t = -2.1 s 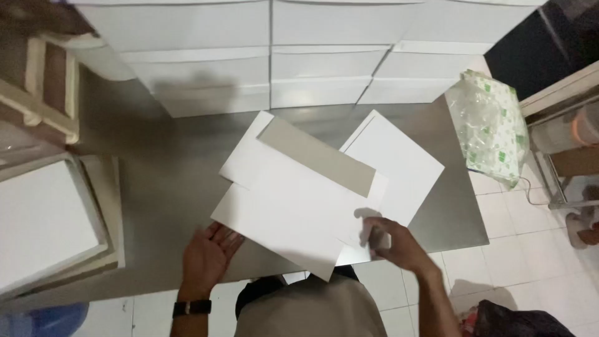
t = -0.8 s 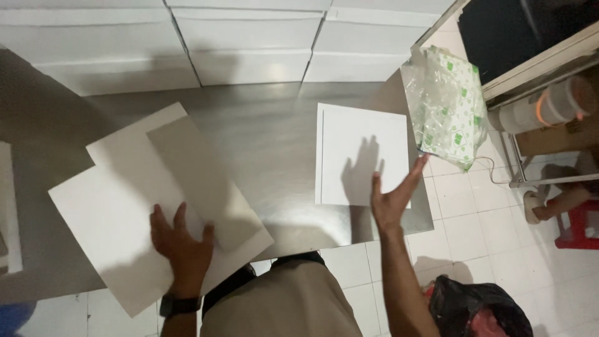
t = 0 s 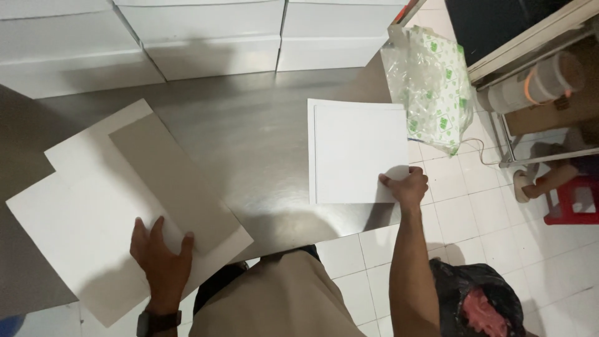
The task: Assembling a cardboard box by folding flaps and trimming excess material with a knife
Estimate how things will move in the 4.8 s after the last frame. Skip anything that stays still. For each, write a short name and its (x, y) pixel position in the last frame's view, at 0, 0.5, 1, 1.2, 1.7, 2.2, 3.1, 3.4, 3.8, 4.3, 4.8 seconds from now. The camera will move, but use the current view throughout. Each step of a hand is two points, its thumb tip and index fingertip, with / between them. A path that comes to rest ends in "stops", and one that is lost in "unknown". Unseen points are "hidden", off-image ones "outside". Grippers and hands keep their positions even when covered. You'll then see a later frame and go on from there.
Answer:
flat die-cut cardboard box blank: (126, 208) (129, 207) (166, 204) (172, 195) (157, 168) (179, 149) (137, 254) (162, 209) (170, 197) (166, 197) (163, 196)
left hand: (189, 236)/(161, 219) (199, 231)/(173, 219) (265, 234)/(252, 205) (232, 232)/(212, 208) (209, 243)/(157, 208) (220, 242)/(160, 203) (163, 227)/(157, 197) (134, 276)/(143, 259) (144, 287)/(145, 265) (131, 298)/(94, 304) (119, 288)/(114, 274)
right hand: (380, 175)/(411, 171) (385, 164)/(409, 154) (248, 187)/(242, 165) (255, 190)/(242, 169) (263, 217)/(252, 209) (295, 163)/(286, 153) (279, 234)/(206, 266) (260, 225)/(235, 231) (245, 265)/(224, 232) (241, 255)/(215, 238) (206, 223)/(194, 211)

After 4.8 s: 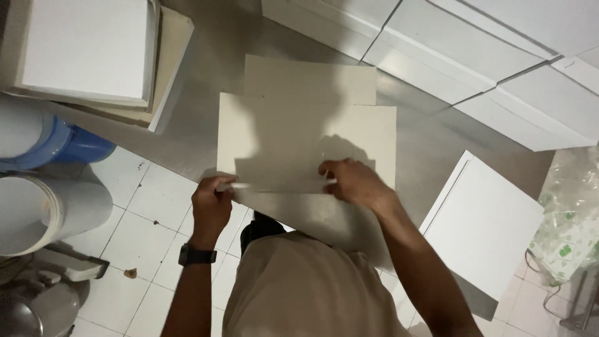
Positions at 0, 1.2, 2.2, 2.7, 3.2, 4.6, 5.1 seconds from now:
left hand: (229, 190)/(233, 178) (252, 216)/(240, 207) (355, 219)/(361, 188) (357, 219)/(358, 192) (348, 215)/(360, 196) (350, 203)/(359, 189) (346, 196)/(355, 180)
right hand: (327, 190)/(320, 173) (363, 213)/(379, 203) (369, 203)/(379, 191) (358, 219)/(371, 195) (334, 229)/(353, 200) (359, 216)/(364, 217) (359, 208)/(368, 197)

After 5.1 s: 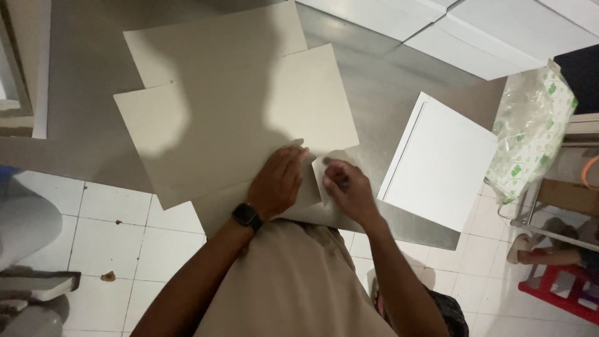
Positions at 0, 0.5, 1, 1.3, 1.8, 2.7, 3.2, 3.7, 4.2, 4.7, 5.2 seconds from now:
flat die-cut cardboard box blank: (237, 120) (236, 122) (236, 124) (236, 123) (237, 123) (237, 121) (236, 120) (236, 119) (241, 122) (221, 125) (236, 129)
left hand: (302, 171)/(309, 152) (308, 175)/(320, 164) (304, 179)/(314, 167) (303, 180)/(317, 167) (308, 183)/(311, 172) (308, 184)/(314, 167) (301, 183)/(313, 167) (304, 184)/(312, 168) (313, 190)/(313, 169) stops
right hand: (319, 180)/(326, 166) (325, 182)/(330, 159) (328, 176)/(329, 163) (321, 181)/(323, 164) (298, 207)/(316, 176) (307, 212)/(307, 181) (305, 206)/(315, 194) (321, 227)/(325, 218) (315, 221)/(322, 200) (326, 189)/(328, 189) (319, 167)/(326, 177)

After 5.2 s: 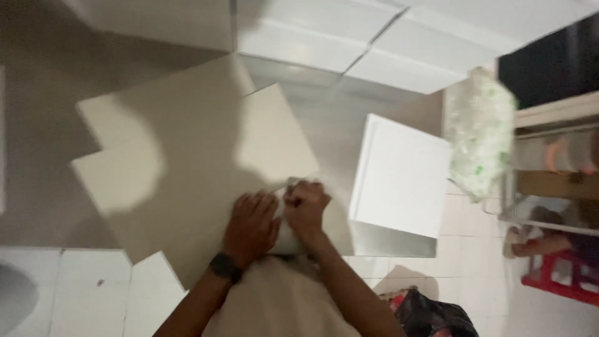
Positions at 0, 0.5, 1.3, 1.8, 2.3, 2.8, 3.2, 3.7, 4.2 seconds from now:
flat die-cut cardboard box blank: (197, 170) (197, 167) (194, 168) (194, 168) (194, 168) (193, 166) (196, 176) (210, 173) (203, 174)
left hand: (280, 217)/(278, 200) (280, 217)/(276, 198) (279, 218)/(276, 201) (278, 217)/(276, 200) (278, 217)/(275, 200) (277, 216)/(274, 199) (165, 260)/(151, 254) (193, 268)/(188, 271) (188, 270)/(185, 259)
right hand: (284, 195)/(291, 204) (296, 227)/(306, 234) (289, 207)/(292, 216) (284, 194)/(288, 201) (281, 190)/(287, 196) (283, 189)/(291, 195) (268, 227)/(270, 229) (194, 240)/(195, 234) (204, 234)/(195, 231)

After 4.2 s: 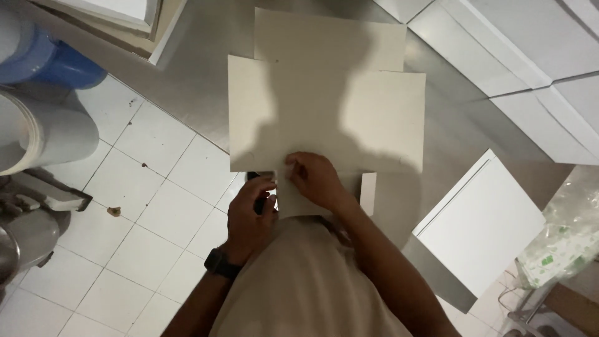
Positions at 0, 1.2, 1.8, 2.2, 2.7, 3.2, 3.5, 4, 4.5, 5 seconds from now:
flat die-cut cardboard box blank: (327, 118) (326, 118) (326, 119) (326, 121) (379, 119) (483, 134) (501, 143) (425, 176) (341, 140) (334, 129)
left hand: (273, 194)/(274, 183) (285, 198)/(282, 179) (273, 203)/(268, 180) (264, 201)/(263, 179) (285, 179)/(311, 169) (354, 197)/(352, 171) (408, 214)/(416, 208) (336, 148)/(321, 151) (256, 104)/(241, 76) (264, 128)/(261, 88)
right hand: (293, 171)/(287, 164) (286, 171)/(285, 169) (282, 171)/(285, 170) (298, 191)/(298, 184) (329, 178)/(330, 167) (438, 168)/(433, 179) (484, 228)/(482, 211) (347, 125)/(355, 113) (273, 98)/(266, 80) (260, 74)/(254, 61)

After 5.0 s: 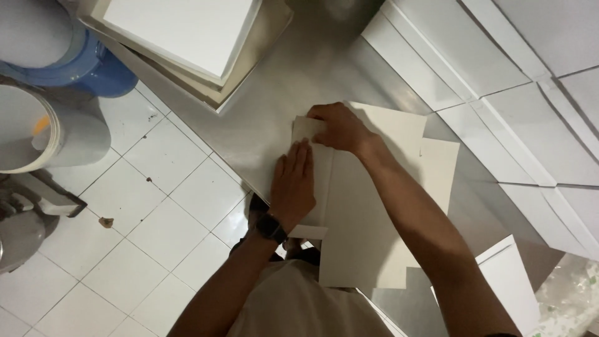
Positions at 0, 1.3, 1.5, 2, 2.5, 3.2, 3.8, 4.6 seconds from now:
left hand: (307, 183)/(311, 149) (312, 180)/(304, 149) (311, 181)/(304, 152) (300, 180)/(300, 158) (299, 184)/(299, 154) stops
right hand: (312, 136)/(308, 124) (308, 145)/(301, 139) (311, 150)/(300, 141) (309, 164)/(298, 155) (303, 170)/(297, 156) (310, 175)/(315, 168) (310, 171)/(316, 167) (339, 184)/(346, 170)

